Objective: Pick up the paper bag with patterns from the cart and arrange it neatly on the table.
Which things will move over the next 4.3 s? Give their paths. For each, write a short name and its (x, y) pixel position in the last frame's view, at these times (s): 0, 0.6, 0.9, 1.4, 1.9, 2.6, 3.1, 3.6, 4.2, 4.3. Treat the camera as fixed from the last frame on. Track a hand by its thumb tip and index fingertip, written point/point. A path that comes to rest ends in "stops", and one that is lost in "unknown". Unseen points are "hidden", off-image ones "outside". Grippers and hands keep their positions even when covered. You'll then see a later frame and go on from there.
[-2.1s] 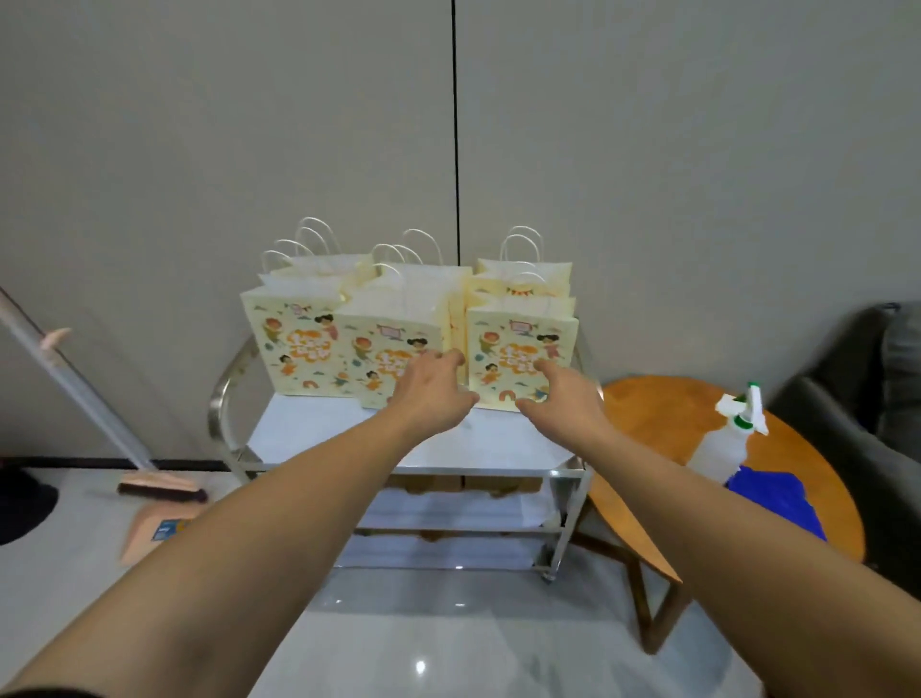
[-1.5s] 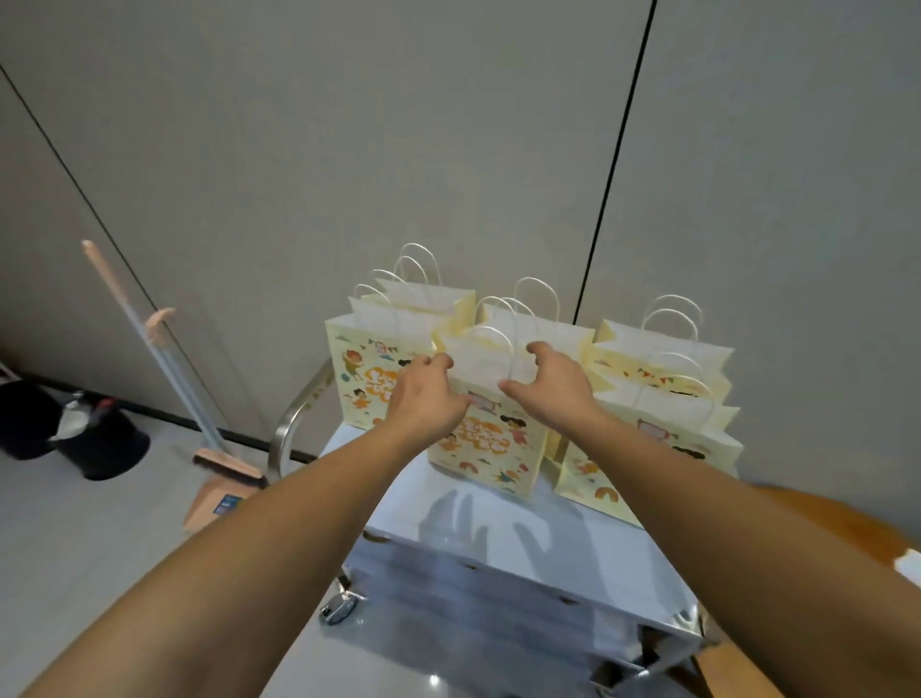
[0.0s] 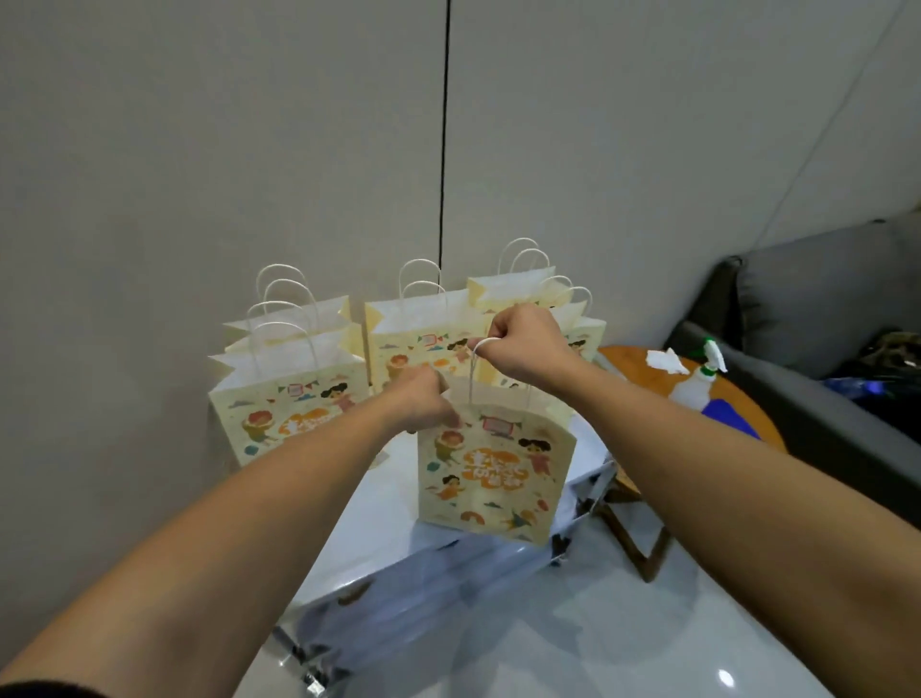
yellow patterned paper bag: (492, 463) (881, 695) outside hidden hidden hidden hidden hidden hidden hidden
left hand: (464, 422)/(445, 412) outside outside unknown
right hand: (470, 340)/(501, 356) outside outside unknown

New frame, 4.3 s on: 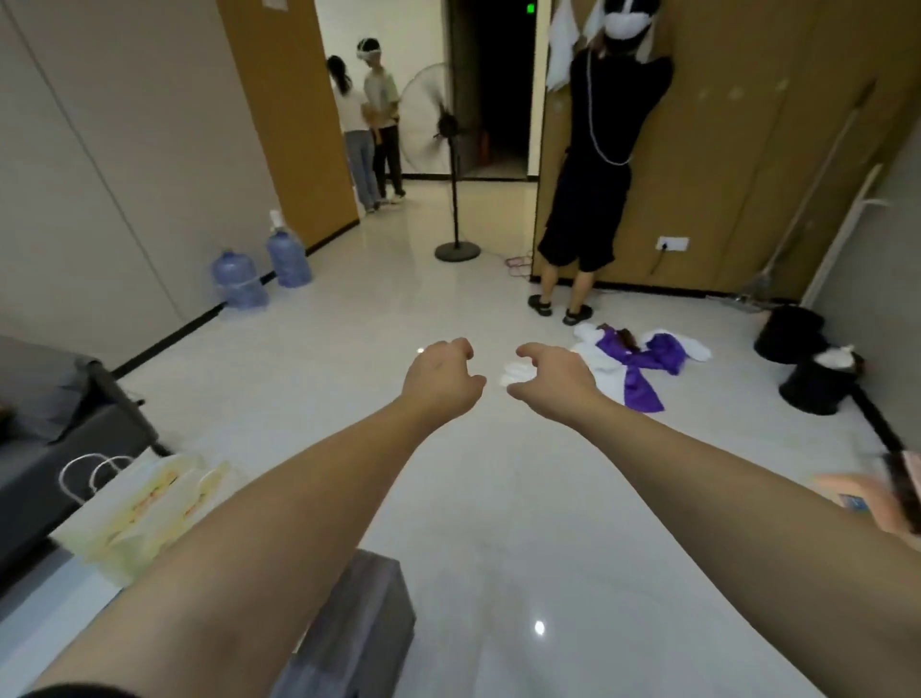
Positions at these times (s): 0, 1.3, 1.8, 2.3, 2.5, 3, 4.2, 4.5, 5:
yellow patterned paper bag: hidden hidden hidden hidden hidden outside outside (419, 659) (376, 570)

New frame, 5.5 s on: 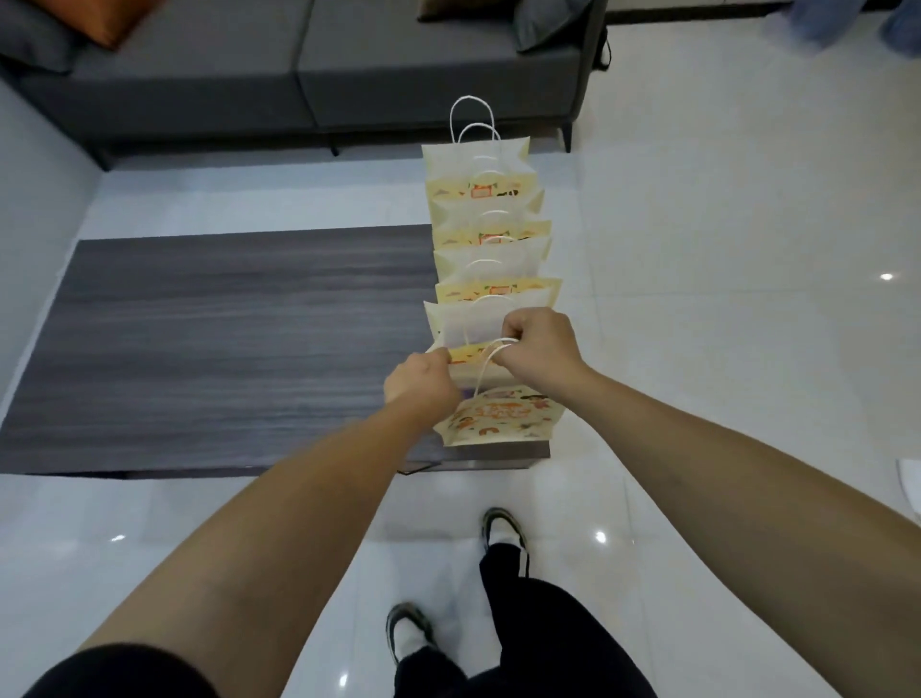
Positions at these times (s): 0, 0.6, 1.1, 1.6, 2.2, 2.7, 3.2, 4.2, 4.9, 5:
yellow patterned paper bag: (499, 407) (496, 422) stops
left hand: (448, 381)/(446, 362) (447, 388)/(444, 372) (423, 386)/(416, 364) (338, 384)/(330, 343) (86, 365)/(57, 332) outside unknown
right hand: (502, 353)/(509, 358) (490, 369)/(502, 364) (485, 365)/(489, 330) (414, 391)/(426, 332) (176, 366)/(155, 303) outside outside unknown

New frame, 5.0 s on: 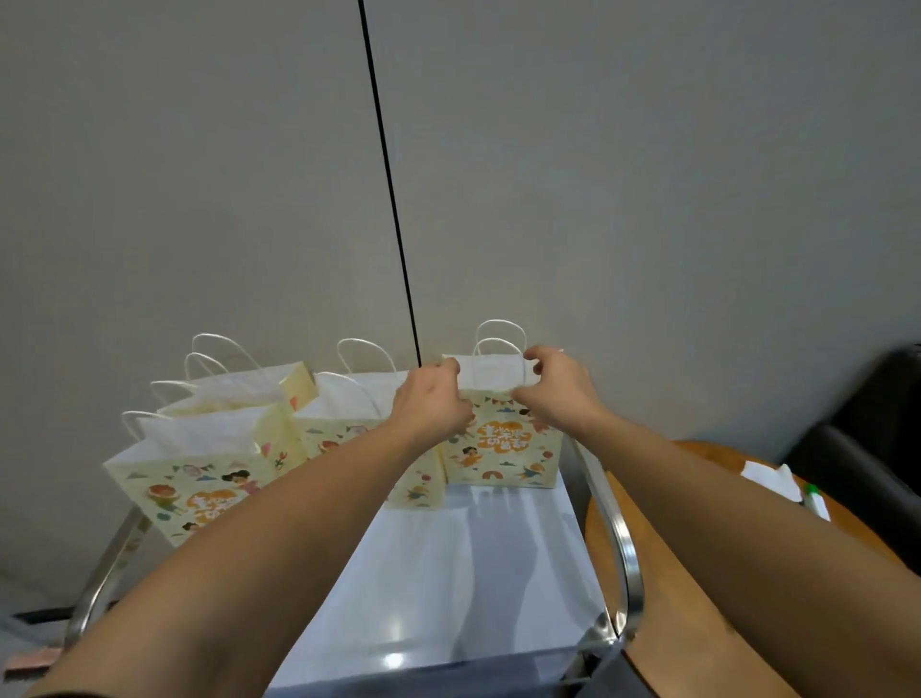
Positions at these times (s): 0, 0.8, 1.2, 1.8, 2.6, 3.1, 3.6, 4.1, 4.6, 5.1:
yellow patterned paper bag: (502, 427) (507, 414) (525, 382) (687, 482) hidden hidden hidden hidden hidden hidden
left hand: (464, 400)/(454, 371) (481, 368)/(474, 347) (507, 309)/(488, 280) (704, 382)/(684, 355) unknown
right hand: (516, 392)/(525, 352) (517, 305)/(507, 302) (547, 227)/(534, 218) (834, 285)/(817, 266) unknown

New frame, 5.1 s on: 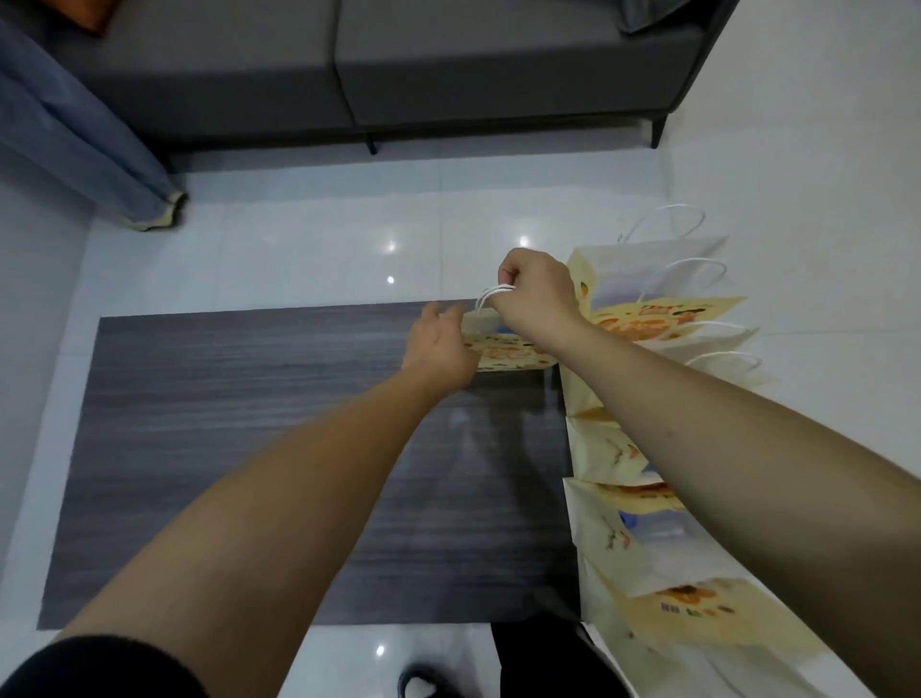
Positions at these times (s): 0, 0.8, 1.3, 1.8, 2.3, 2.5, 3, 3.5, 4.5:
yellow patterned paper bag: (507, 345) (494, 327) stops
left hand: (470, 352)/(460, 309) (460, 364)/(459, 299) outside unknown
right hand: (500, 298)/(500, 293) (535, 357)/(567, 291) outside unknown

